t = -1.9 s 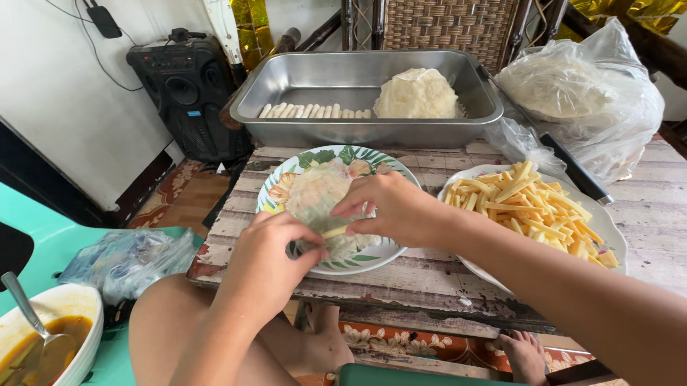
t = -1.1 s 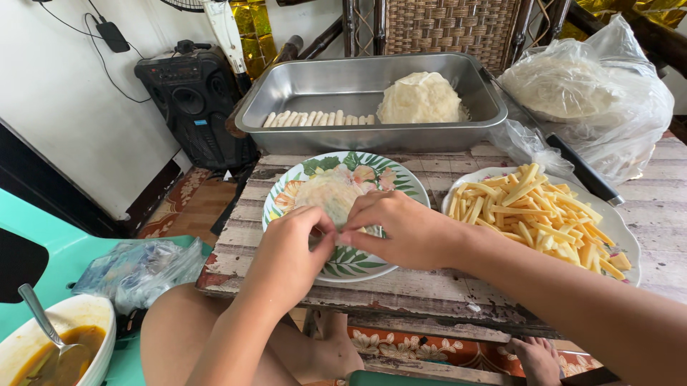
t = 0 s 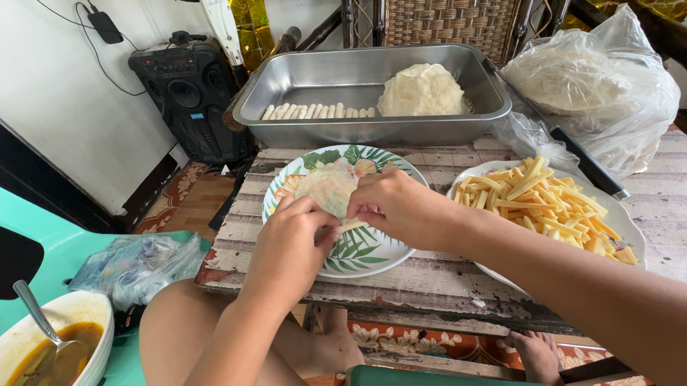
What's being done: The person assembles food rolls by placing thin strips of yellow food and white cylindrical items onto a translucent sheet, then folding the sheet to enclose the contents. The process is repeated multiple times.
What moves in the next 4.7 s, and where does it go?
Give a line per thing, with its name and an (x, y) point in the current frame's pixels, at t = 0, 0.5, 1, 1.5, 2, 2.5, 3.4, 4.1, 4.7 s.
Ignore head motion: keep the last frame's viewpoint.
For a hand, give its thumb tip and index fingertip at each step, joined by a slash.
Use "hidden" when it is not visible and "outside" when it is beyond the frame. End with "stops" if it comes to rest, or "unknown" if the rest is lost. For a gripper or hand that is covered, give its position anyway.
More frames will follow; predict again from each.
translucent spring roll wrapper: (328, 195) (327, 191) (331, 188) (330, 188) (326, 185) (326, 184) (327, 184) (326, 182) (324, 180)
left hand: (334, 235)/(334, 226) (332, 230)/(334, 223) (329, 225)/(334, 217) (328, 222)/(330, 218) (327, 220)/(327, 219) (323, 214)/(326, 214) (324, 206)/(324, 202) (326, 205)/(324, 199) (319, 199)/(320, 196)
right hand: (361, 223)/(352, 215) (357, 217)/(348, 220) (356, 221)/(352, 216) (353, 224)/(350, 215) (350, 217)/(350, 213) (350, 211)/(345, 208) (344, 208)/(339, 201) (343, 203)/(337, 196) (340, 199)/(336, 196)

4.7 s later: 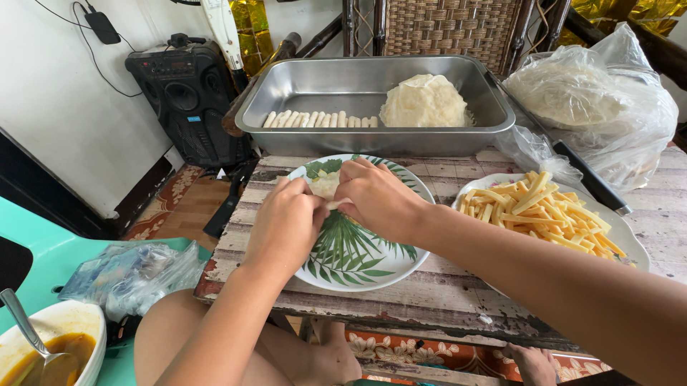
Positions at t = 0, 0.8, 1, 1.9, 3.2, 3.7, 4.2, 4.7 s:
left hand: (323, 210)/(323, 208) (322, 202)/(323, 201) (323, 203)/(321, 200) (320, 202)/(325, 200) (318, 190)/(321, 183) (315, 188)/(316, 186) (315, 192)/(317, 189) (317, 192)/(321, 184)
right hand: (344, 211)/(339, 207) (342, 199)/(337, 195) (342, 204)/(335, 201) (341, 197)/(337, 196) (341, 193)/(333, 184) (336, 188)/(331, 182) stops

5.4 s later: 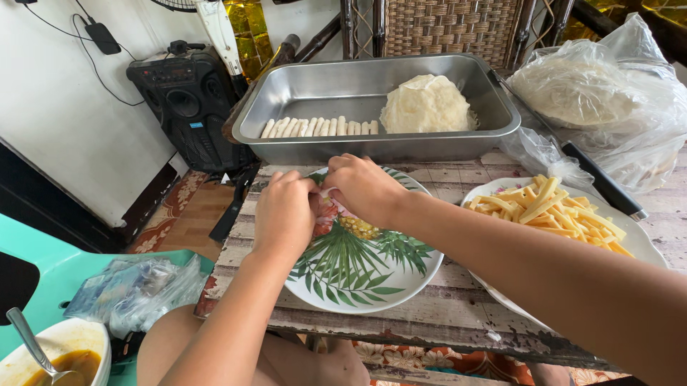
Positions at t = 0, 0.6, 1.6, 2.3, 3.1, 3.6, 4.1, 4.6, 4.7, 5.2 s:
translucent spring roll wrapper: (324, 192) (322, 191) (347, 126) (345, 115) hidden hidden hidden (349, 126) stops
translucent spring roll wrapper: hidden hidden hidden hidden (425, 99) (432, 87) (450, 58) (357, 186) (353, 220) (351, 237)
left hand: (313, 199)/(317, 195) (313, 197)/(318, 193) (303, 136)/(303, 138) (338, 127)/(336, 124) (364, 116)/(368, 118) (401, 101)/(391, 72) (422, 88)/(417, 83) (339, 140)/(351, 154) (326, 166)/(342, 177) (316, 203)/(304, 189)
right hand: (336, 196)/(327, 195) (335, 196)/(332, 195) (353, 123)/(345, 131) (352, 139)/(354, 138) (411, 99)/(418, 84) (416, 78)/(417, 77) (409, 49)/(409, 63) (375, 158)/(360, 155) (369, 169)/(361, 170) (368, 176)/(367, 182)

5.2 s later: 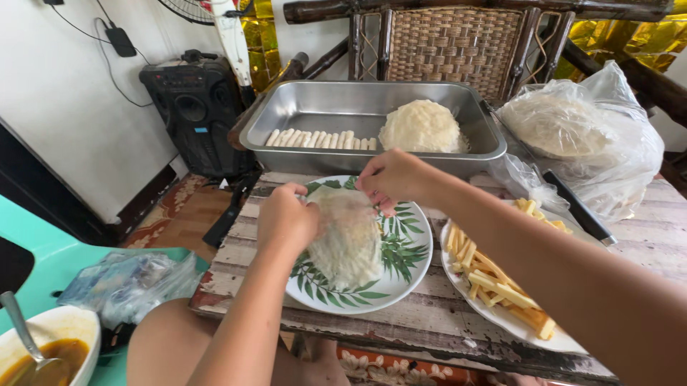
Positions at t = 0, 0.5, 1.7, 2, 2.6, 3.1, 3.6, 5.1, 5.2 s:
translucent spring roll wrapper: (343, 234) (339, 213) (378, 221) (378, 221) (344, 229) (340, 221) (341, 217) stops
thin yellow cheese strip: hidden hidden (448, 230) (397, 195) (332, 255) hidden hidden hidden hidden
left hand: (313, 206)/(303, 193) (373, 231)/(385, 217) (380, 233)/(387, 223) (326, 247)/(334, 241) (334, 286)/(332, 274) (335, 268)/(334, 261) (335, 244)/(332, 240) (330, 252)/(334, 248) (331, 254)/(333, 250)
right hand: (363, 185)/(362, 190) (447, 219)/(432, 210) (457, 230)/(442, 225) (409, 200)/(402, 193) (346, 258)/(345, 252) (351, 264)/(346, 257) (353, 248)/(342, 230) (353, 248)/(356, 254) (352, 252)/(353, 254)

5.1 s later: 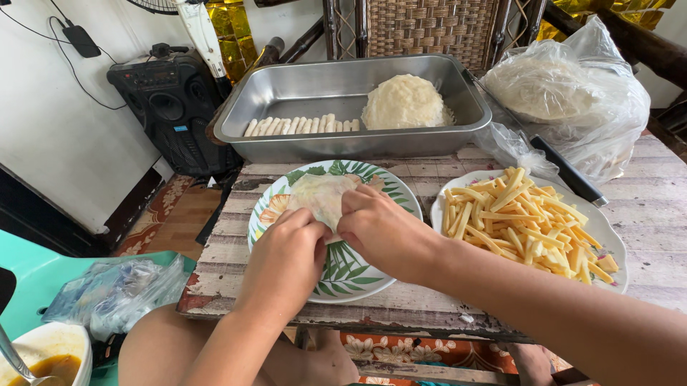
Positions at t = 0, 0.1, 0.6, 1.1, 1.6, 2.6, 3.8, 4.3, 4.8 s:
translucent spring roll wrapper: (322, 202) (321, 199) (319, 199) (314, 194) (315, 195) (303, 202) (303, 189) stops
left hand: (322, 243)/(326, 239) (324, 245)/(325, 241) (326, 238)/(324, 236) (322, 234)/(322, 234) (323, 234)/(322, 232) (327, 240)/(319, 233) (314, 216)/(315, 213) (311, 216)/(309, 213) (304, 213)/(306, 204)
right hand: (346, 236)/(349, 243) (345, 241)/(346, 243) (340, 237)/(346, 239) (338, 238)/(341, 235) (339, 232)/(336, 228) (344, 227)/(342, 223) (335, 217)/(328, 212) (332, 215)/(325, 208) (332, 209)/(328, 202)

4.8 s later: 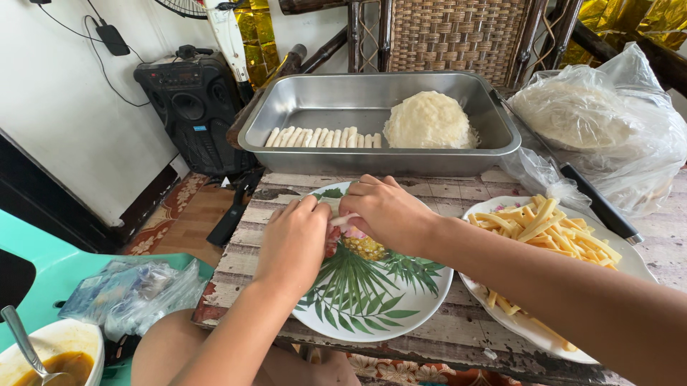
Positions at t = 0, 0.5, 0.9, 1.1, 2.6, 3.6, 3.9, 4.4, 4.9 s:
translucent spring roll wrapper: (337, 216) (342, 223) (340, 221) (341, 223) (334, 211) (330, 211) (330, 211) (331, 211) (334, 165)
left hand: (323, 229)/(326, 221) (326, 239)/(331, 238) (331, 236)/(334, 232) (325, 235)/(331, 224) (323, 225)/(324, 216) (323, 217)/(323, 217) (325, 218)/(325, 216) (323, 219)/(323, 217) (302, 141)/(295, 148)
right hand: (352, 227)/(348, 219) (356, 231)/(353, 229) (355, 236)/(350, 232) (354, 230)/(346, 223) (348, 218)/(337, 206) (341, 214)/(336, 213) (342, 214)/(337, 212) (342, 214)/(338, 212) (353, 165)/(350, 169)

